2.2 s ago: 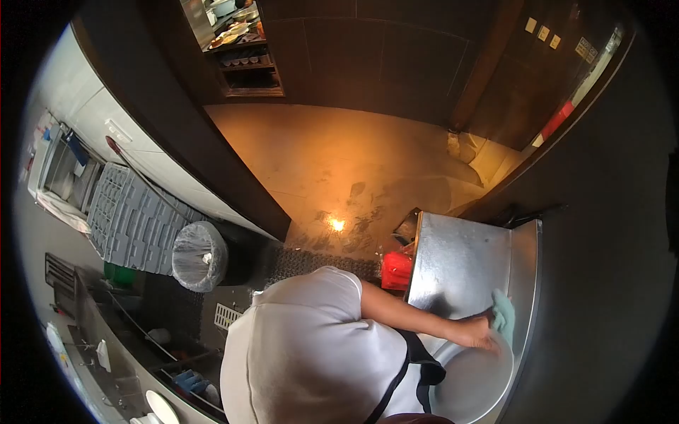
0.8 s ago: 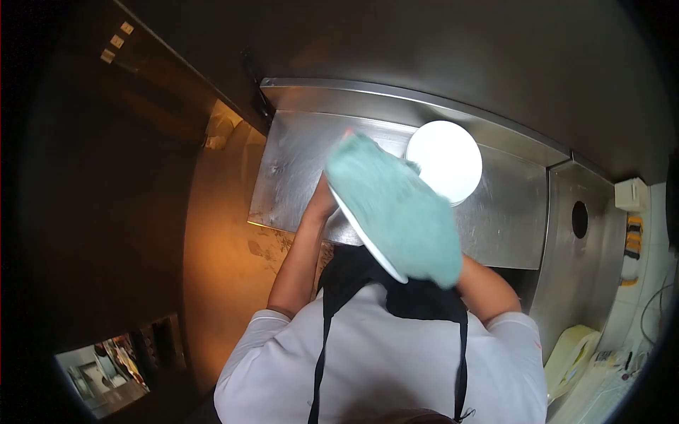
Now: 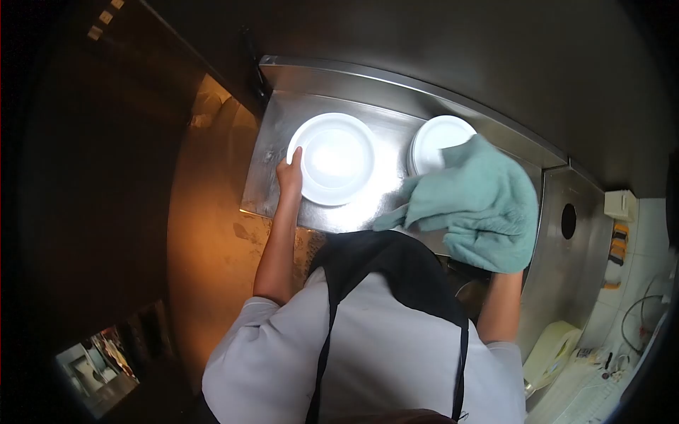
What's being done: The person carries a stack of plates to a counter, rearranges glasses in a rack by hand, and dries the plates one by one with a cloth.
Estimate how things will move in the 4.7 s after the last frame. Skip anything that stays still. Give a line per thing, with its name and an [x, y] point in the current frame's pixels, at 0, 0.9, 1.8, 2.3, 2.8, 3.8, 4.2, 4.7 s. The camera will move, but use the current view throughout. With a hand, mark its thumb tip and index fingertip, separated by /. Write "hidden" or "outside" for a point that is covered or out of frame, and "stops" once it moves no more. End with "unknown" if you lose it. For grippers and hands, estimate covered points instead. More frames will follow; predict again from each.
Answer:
white round plate: [440, 143] [440, 143] [440, 143] [440, 143] [440, 143] [455, 150] [458, 158] [465, 202]
green drying cloth: [477, 204] [451, 156] [462, 187] [529, 142] [457, 174] [465, 175] [470, 184] [500, 146]
left hand: [299, 149]/[301, 153] [295, 175]/[294, 174] [448, 128]/[438, 119] [398, 167]/[393, 159] [372, 184]/[371, 179] [442, 128]/[436, 117] [440, 125]/[433, 117] [449, 166]/[442, 145]
right hand: [477, 214]/[499, 167] [444, 151]/[454, 137] [458, 199]/[454, 188] [528, 146]/[529, 132] [447, 191]/[445, 168] [442, 201]/[445, 179] [463, 203]/[469, 189] [506, 176]/[490, 163]

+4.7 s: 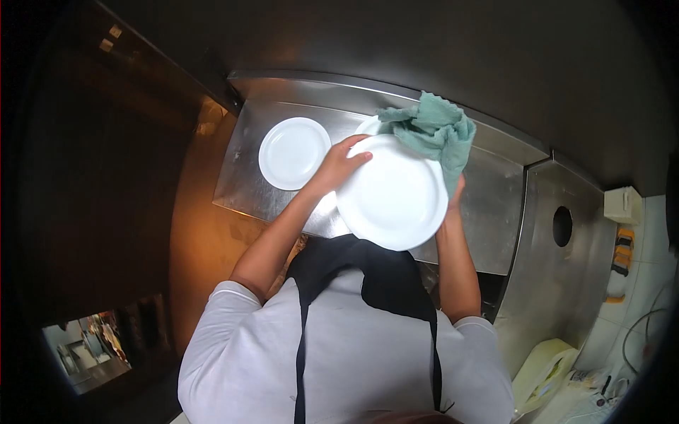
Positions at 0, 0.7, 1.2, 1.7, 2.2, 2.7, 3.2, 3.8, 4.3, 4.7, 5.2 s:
white round plate: [392, 192] [370, 181] [362, 194] [339, 185] [308, 176] [286, 156] [297, 152] [285, 147] [298, 140] [305, 136] [305, 136]
green drying cloth: [435, 131] [399, 249] [327, 139] [366, 128] [320, 228] [439, 134] [381, 154] [399, 160] [399, 159] [401, 165] [415, 156]
left hand: [370, 155]/[367, 135] [300, 159]/[304, 153] [295, 157]/[273, 122] [274, 152]/[287, 141] [254, 159]/[260, 155] [250, 153]/[252, 154] [266, 149]/[263, 153] [259, 148]/[257, 150] [271, 154]/[263, 153] [274, 149]/[260, 140] [310, 143]/[312, 134]
right hand: [445, 164]/[426, 152] [400, 210]/[383, 206] [360, 180]/[351, 175] [360, 166]/[345, 158] [321, 185]/[318, 188] [461, 125]/[448, 108] [355, 162]/[366, 149] [384, 174]/[390, 157] [386, 174]/[392, 158] [391, 177]/[396, 162] [391, 165]/[400, 154]

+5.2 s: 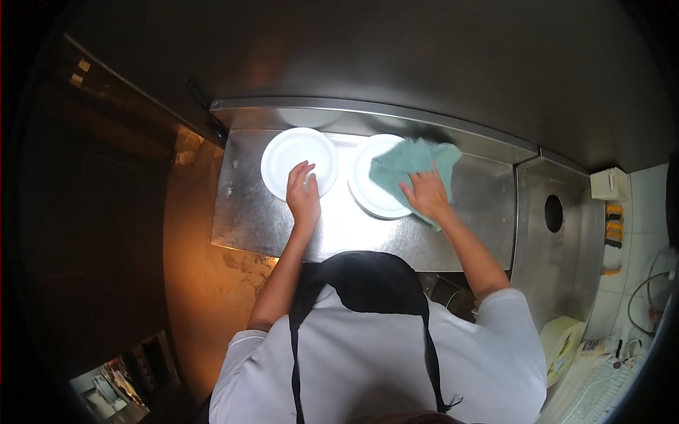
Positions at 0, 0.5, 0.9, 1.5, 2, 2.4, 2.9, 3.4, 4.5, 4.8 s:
white round plate: [382, 175] [382, 175] [385, 169] [384, 198] [390, 230] [354, 206] [332, 250] [321, 260] [303, 195] [291, 176]
green drying cloth: [416, 175] [413, 166] [406, 194] [427, 147] [359, 176] [437, 240] [363, 237] [321, 222] [359, 241] [396, 217]
left hand: [312, 176]/[312, 166] [350, 149]/[348, 149] [355, 159]/[347, 149] [352, 177]/[351, 154] [356, 198]/[308, 173] [316, 182]/[318, 179] [299, 196]/[309, 168] [286, 176]/[291, 147] [260, 179]/[269, 181] [254, 174]/[255, 180]
right hand: [394, 188]/[400, 174] [390, 179]/[397, 166] [405, 218]/[408, 208] [439, 165]/[436, 152] [399, 190]/[378, 186] [437, 235]/[420, 211] [366, 264]/[358, 243] [330, 238]/[314, 209] [359, 228]/[353, 217] [433, 196]/[410, 179]

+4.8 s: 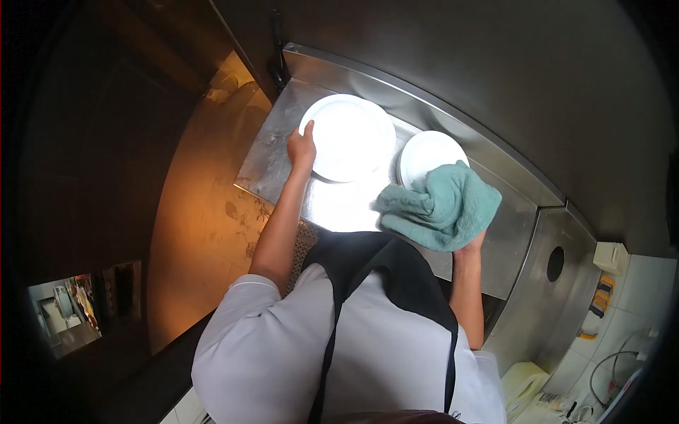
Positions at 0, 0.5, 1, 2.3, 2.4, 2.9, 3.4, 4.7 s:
green drying cloth: [443, 207] [443, 214] [478, 175] [429, 164] [432, 176] [440, 177] [461, 165] [449, 183]
left hand: [310, 122]/[306, 129] [325, 119]/[311, 122] [448, 199]/[445, 168] [408, 176]/[394, 166] [408, 169]/[394, 161] [398, 154]/[398, 164] [405, 154]/[399, 161] [343, 174]/[353, 170]
right hand: [484, 198]/[465, 177] [481, 206]/[463, 183] [516, 136]/[498, 121] [414, 184]/[422, 158] [425, 198]/[430, 174] [441, 200]/[446, 178] [452, 185]/[456, 168] [444, 182]/[455, 162]

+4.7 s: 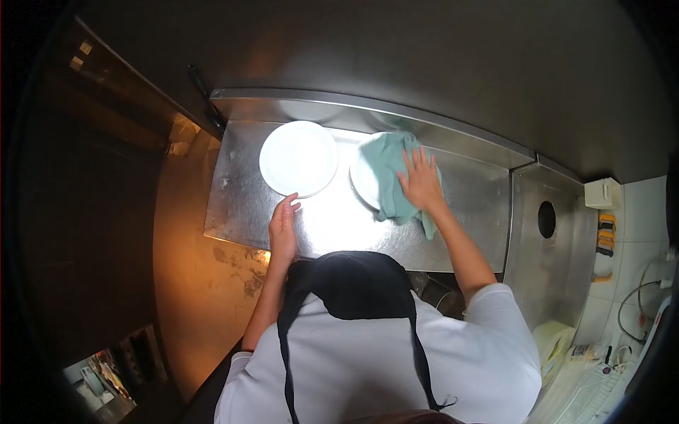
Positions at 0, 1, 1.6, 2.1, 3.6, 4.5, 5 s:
white round plate: [386, 171] [396, 172] [405, 211] [402, 227] [359, 216] [296, 160] [300, 159]
green drying cloth: [400, 178] [419, 196] [450, 189] hidden hidden hidden hidden
left hand: [285, 204]/[296, 196] [366, 159]/[358, 149] [379, 183]/[375, 163] [361, 204]/[353, 177] [304, 188]/[288, 163] [257, 157]/[258, 158] [260, 178]/[255, 180]
right hand: [394, 178]/[401, 155] [423, 204]/[423, 182] [467, 177]/[455, 162] unknown

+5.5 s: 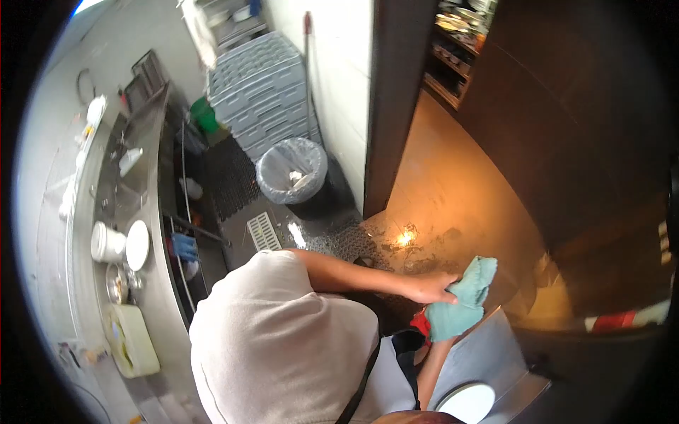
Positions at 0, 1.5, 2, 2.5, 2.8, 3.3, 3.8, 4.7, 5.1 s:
clear plastic strip curtain: hidden [579, 340] [579, 340] [579, 340] [640, 297] [649, 310] [657, 285] hidden hidden
left hand: [453, 297]/[463, 274] [425, 192]/[421, 196] [505, 190]/[501, 192] [597, 259]/[594, 262] [629, 302]/[629, 307] unknown

